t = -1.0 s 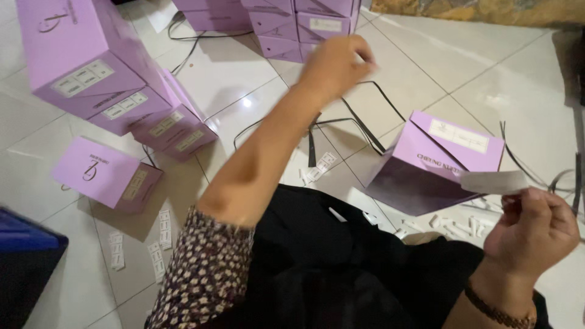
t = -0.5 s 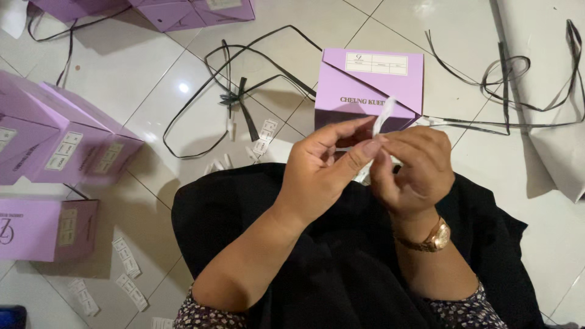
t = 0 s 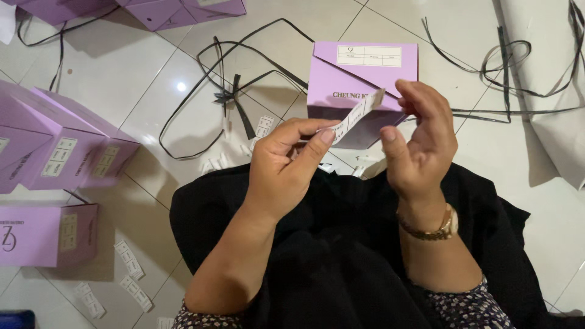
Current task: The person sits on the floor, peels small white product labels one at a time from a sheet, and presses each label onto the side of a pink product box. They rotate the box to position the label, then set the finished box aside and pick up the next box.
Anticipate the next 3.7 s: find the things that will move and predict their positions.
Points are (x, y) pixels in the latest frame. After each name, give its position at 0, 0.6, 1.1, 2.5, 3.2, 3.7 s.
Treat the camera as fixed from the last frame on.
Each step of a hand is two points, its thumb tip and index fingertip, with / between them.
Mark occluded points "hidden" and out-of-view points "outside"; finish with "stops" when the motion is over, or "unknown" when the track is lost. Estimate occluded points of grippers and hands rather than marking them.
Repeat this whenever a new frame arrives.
white product label: (356, 117) (356, 113) (345, 123) (362, 91) (360, 99) (359, 98)
left hand: (329, 137)/(336, 125) (329, 125)/(312, 88) (310, 125)/(307, 118) (331, 84)/(315, 71) (330, 96)/(313, 84) (331, 95)/(314, 83)
right hand: (382, 131)/(399, 93) (393, 110)/(398, 106) (375, 125)/(389, 117) (393, 80)/(401, 84) (390, 83)/(395, 93) (387, 84)/(396, 92)

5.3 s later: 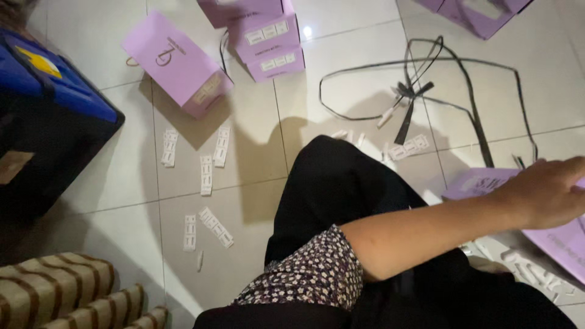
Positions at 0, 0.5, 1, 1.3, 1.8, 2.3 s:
pink product box: (539, 219) (532, 237) (443, 98) outside outside outside
white product label: hidden (567, 223) (474, 80) outside outside outside
left hand: outside (531, 178)/(533, 168) (281, 143)/(267, 127) (282, 147)/(272, 131) (272, 144)/(263, 131) (273, 142)/(265, 130)

